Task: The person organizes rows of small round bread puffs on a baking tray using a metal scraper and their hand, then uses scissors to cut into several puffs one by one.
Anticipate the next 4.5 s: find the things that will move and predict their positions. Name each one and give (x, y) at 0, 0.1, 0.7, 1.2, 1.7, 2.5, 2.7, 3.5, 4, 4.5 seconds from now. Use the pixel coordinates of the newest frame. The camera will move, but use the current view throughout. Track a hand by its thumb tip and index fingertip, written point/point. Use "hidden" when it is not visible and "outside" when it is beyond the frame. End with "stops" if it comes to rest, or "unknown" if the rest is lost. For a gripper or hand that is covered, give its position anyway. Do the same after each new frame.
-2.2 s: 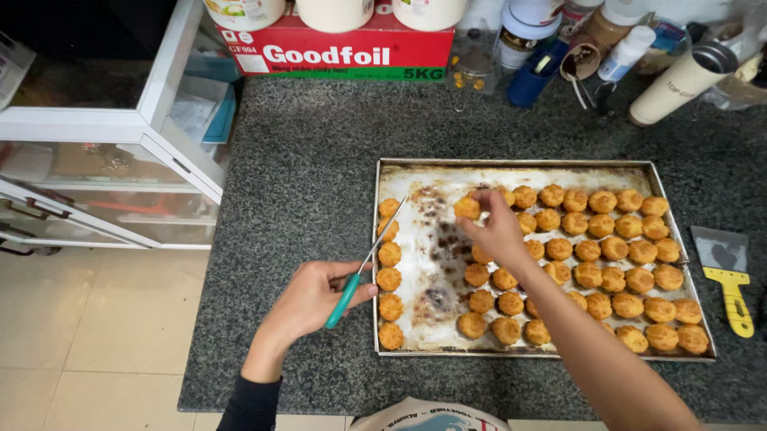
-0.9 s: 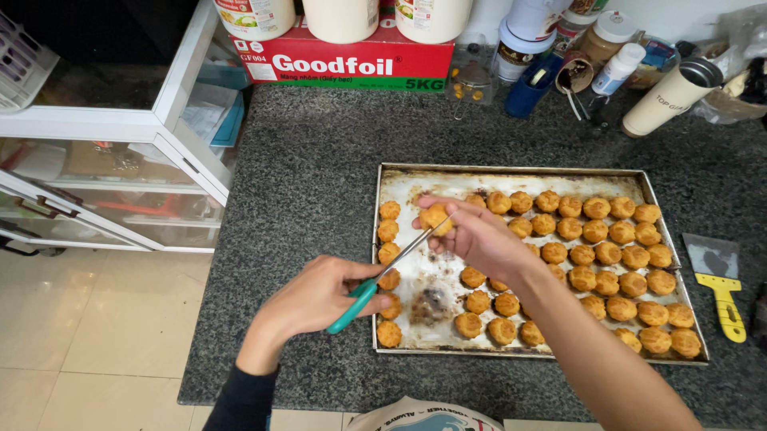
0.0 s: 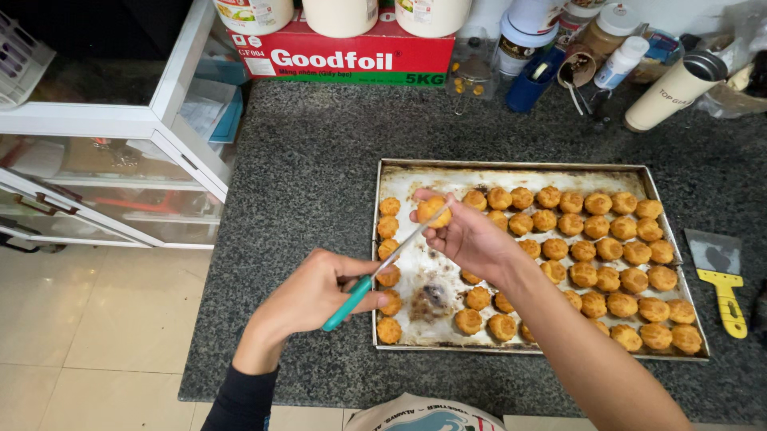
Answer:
teal-handled scissors: (376, 272) (367, 267) (340, 246) (348, 239) (378, 242) (373, 263) (372, 263) (368, 266) (375, 266) (375, 264)
round golden bread puff: (434, 212) (434, 212) (406, 178) (390, 186) stops
round golden bread puff: (475, 200) (475, 200) hidden hidden (475, 193) (449, 181) (444, 183) (441, 187) (434, 201) (427, 205)
left hand: (386, 303)/(388, 275) (382, 294)/(387, 264) (353, 266)/(352, 249) (358, 256)/(355, 243) (386, 263)/(379, 246) (384, 295)/(391, 263) (381, 297)/(388, 261) (377, 298)/(376, 267) stops
right hand: (450, 189)/(416, 198) (447, 193)/(419, 191) (406, 182)/(408, 170) (424, 183)/(428, 167) (472, 205)/(472, 180) (470, 170)/(437, 157) (469, 171)/(442, 156) (467, 173)/(438, 165) (456, 186)/(425, 181) (445, 188)/(413, 191)

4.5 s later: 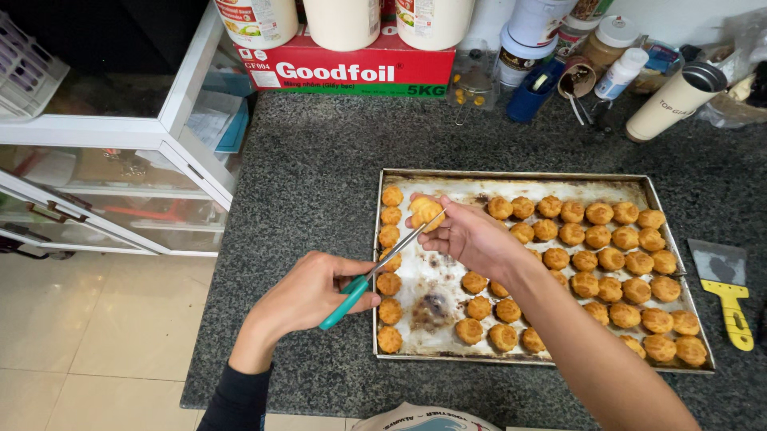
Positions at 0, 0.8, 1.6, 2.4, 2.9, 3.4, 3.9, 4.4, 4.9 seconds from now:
teal-handled scissors: (375, 271) (348, 254) (351, 249) (371, 295) (359, 306) (367, 314) (365, 310) (371, 308) (375, 314)
round golden bread puff: (427, 213) (436, 185) (407, 181) stops
round golden bread puff: (473, 281) (473, 281) (473, 281) (472, 271) (456, 222) (449, 226) (440, 231) (426, 251) (434, 256)
left hand: (378, 304)/(376, 270) (361, 276)/(361, 255) (363, 269)/(361, 254) (382, 322)/(380, 298) (374, 334)/(378, 303) (377, 346)/(382, 312) (370, 348)/(372, 310) (377, 344)/(371, 304) (381, 354)/(381, 321)
right hand: (445, 197)/(413, 200) (435, 188)/(428, 171) (448, 189)/(455, 184) (469, 275)/(483, 261) (473, 223)/(453, 189) (473, 204)/(443, 209) (465, 207)/(435, 211) (443, 226)/(416, 232) (452, 224)/(423, 227)

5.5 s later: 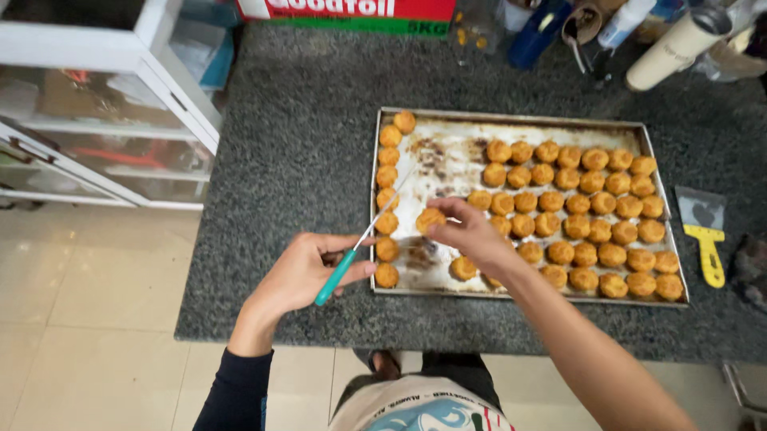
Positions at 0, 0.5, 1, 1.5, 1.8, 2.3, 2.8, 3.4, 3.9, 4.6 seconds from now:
teal-handled scissors: (357, 245) (366, 275) (385, 280) (373, 260) (372, 250) (374, 248) (377, 243) (388, 241) (386, 246) (363, 253)
round golden bread puff: (430, 221) (415, 276) (417, 284) stops
round golden bread puff: (463, 268) (463, 269) (463, 270) (469, 194) (468, 174) (455, 167) (452, 163) (442, 182) (442, 186) (418, 253)
left hand: (374, 273)/(375, 246) (382, 302)/(378, 277) (401, 304)/(388, 279) (387, 287)/(380, 260) (387, 280)/(392, 251) (383, 279)/(391, 247) (387, 272)/(390, 243) (395, 272)/(386, 242) (392, 279)/(390, 252) (375, 278)/(372, 256)
right hand: (431, 230)/(429, 208) (417, 285)/(416, 261) (473, 287)/(460, 260) (468, 212)/(463, 180) (487, 180)/(467, 151) (487, 151)/(449, 143) (481, 148)/(448, 137) (464, 165)/(435, 158) (463, 167)/(430, 164) (414, 258)/(416, 242)

